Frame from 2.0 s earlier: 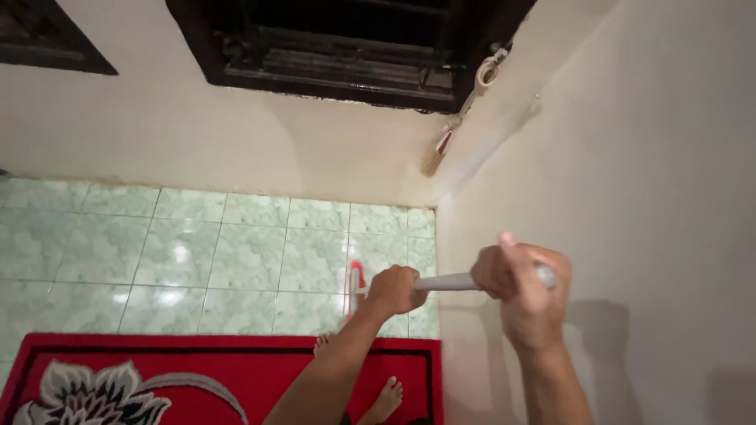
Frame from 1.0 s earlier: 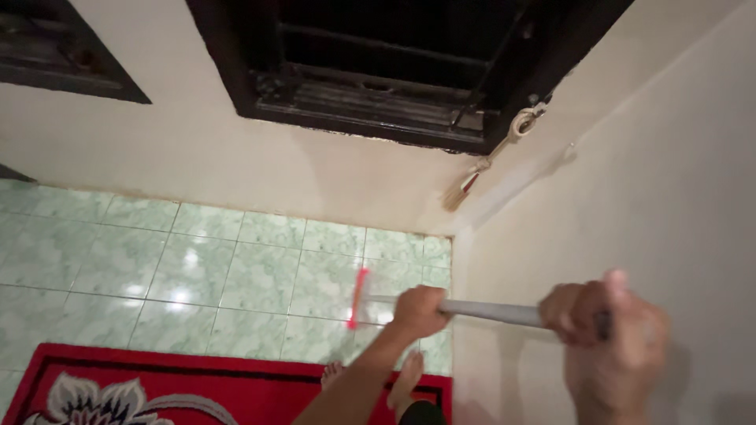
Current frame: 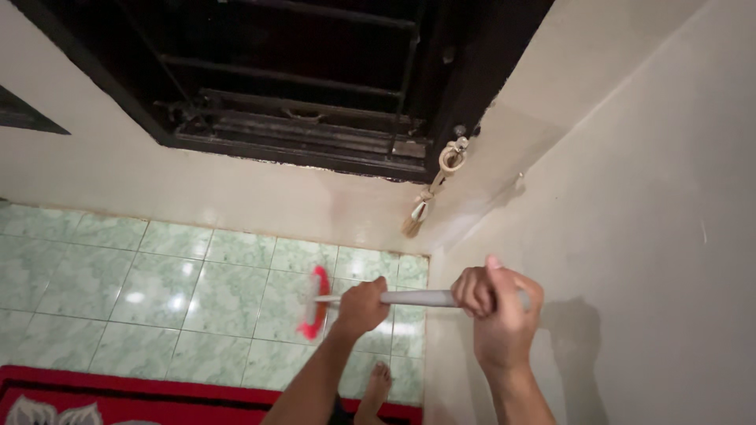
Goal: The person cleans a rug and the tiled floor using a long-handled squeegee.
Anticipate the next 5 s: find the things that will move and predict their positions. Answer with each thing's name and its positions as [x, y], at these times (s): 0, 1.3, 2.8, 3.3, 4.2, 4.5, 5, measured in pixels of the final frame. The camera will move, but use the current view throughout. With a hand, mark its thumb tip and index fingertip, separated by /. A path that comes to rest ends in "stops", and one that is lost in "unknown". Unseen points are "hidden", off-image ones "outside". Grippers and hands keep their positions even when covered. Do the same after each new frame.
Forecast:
long-handled squeegee with red head and grey pole: [399, 297] [270, 208] outside outside outside outside outside
left hand: [387, 302]/[384, 293] [301, 225]/[294, 216] outside outside outside [76, 424]/[66, 421] [158, 381]/[164, 374]
right hand: [495, 259]/[494, 309] [283, 116]/[293, 159] outside outside outside outside outside

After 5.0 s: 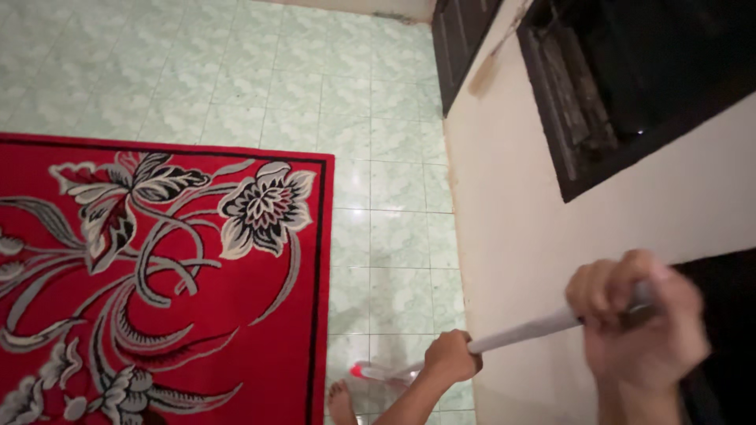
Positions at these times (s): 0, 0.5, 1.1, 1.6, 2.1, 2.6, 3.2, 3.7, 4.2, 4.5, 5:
long-handled squeegee with red head and grey pole: [487, 344] [489, 292] [648, 373] [598, 262] [640, 327] [610, 255] [588, 199] [531, 187] [467, 116] [391, 142] [347, 105]
left hand: [474, 359]/[471, 353] [467, 289]/[468, 283] [597, 397]/[586, 390] [543, 281]/[536, 275] [576, 359]/[568, 355] [559, 280]/[552, 278] [544, 233]/[547, 227] [503, 238]/[507, 237] [453, 163]/[453, 149] [392, 189]/[388, 192] [356, 144]/[355, 142]
right hand: [661, 262]/[626, 305] [621, 297]/[605, 351] outside outside outside outside outside [657, 65]/[649, 98] outside/[575, 27] outside/[451, 16] outside/[382, 37]

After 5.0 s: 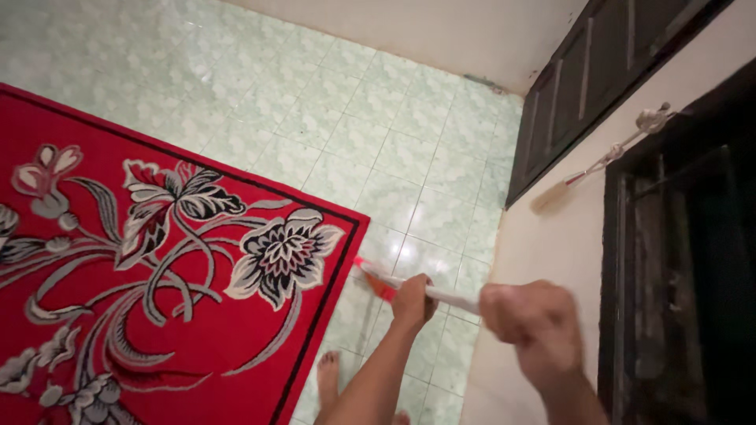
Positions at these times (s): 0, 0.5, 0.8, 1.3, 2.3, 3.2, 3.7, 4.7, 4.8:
long-handled squeegee with red head and grey pole: [441, 295] [424, 264] [431, 218] [484, 132] [527, 187] [589, 243] [618, 243] [625, 94] [620, 84]
left hand: [432, 293]/[431, 288] [423, 292]/[420, 290] [426, 247]/[428, 242] [477, 159]/[471, 165] [498, 222]/[493, 219] [533, 262]/[532, 258] [562, 281]/[559, 284] [584, 159]/[581, 162] [580, 149]/[577, 152]
right hand: [521, 292]/[534, 338] [506, 147]/[508, 194] [483, 134]/[492, 171] [570, 56]/[558, 98] [660, 189]/[614, 193] outside/[701, 270] outside/[743, 219] outside outside

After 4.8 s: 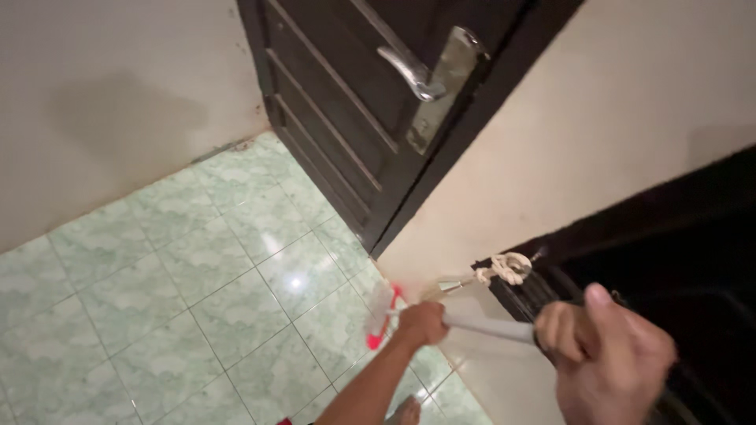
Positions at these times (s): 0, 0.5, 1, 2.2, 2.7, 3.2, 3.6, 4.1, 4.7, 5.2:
long-handled squeegee with red head and grey pole: [458, 321] [406, 299] [396, 376] outside outside outside outside outside outside outside
left hand: [445, 329]/[438, 320] [406, 304]/[400, 292] [398, 353]/[391, 351] outside outside outside outside outside outside outside
right hand: [597, 293]/[594, 359] [581, 242]/[573, 308] [470, 311]/[477, 350] outside outside unknown

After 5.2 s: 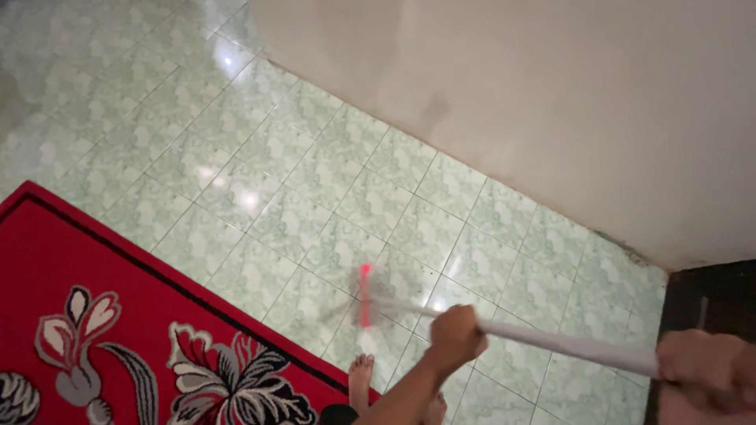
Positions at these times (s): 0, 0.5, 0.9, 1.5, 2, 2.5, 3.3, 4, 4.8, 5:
long-handled squeegee with red head and grey pole: [496, 329] [519, 335] [508, 333] [231, 304] outside outside outside outside outside outside
left hand: [481, 333]/[472, 329] [504, 338]/[503, 322] [485, 331]/[483, 320] [253, 290]/[245, 280] [45, 232]/[22, 213] outside outside outside outside/[2, 117] [30, 166]/[45, 159]
right hand: [743, 327]/[722, 394] [712, 355]/[700, 400] outside/[730, 375] [293, 261]/[302, 302] outside outside outside outside outside outside

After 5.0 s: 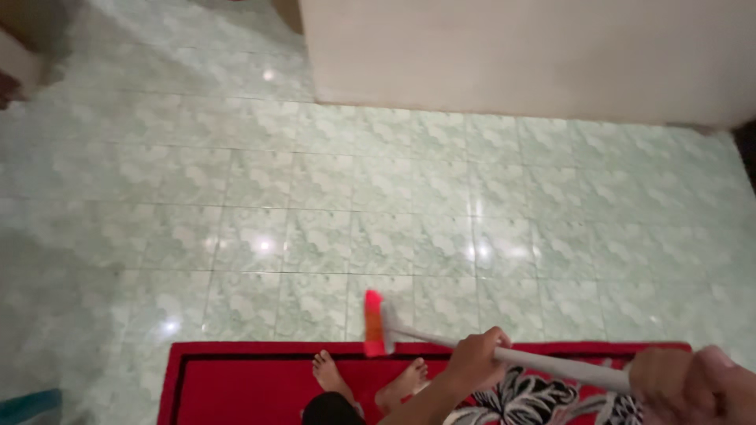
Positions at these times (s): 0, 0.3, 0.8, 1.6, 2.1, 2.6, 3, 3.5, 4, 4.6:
long-handled squeegee with red head and grey pole: [515, 358] [622, 341] [593, 326] [554, 331] [618, 321] [732, 415] [755, 365] outside outside outside
left hand: [508, 360]/[505, 346] [597, 344]/[596, 331] [560, 332]/[558, 314] [524, 358]/[525, 353] [590, 327]/[585, 323] [643, 418]/[633, 413] [666, 364]/[665, 365] [736, 371]/[725, 372] [718, 344]/[714, 348] outside
right hand: [653, 388]/[689, 408] outside outside outside/[721, 361] outside outside outside outside outside outside

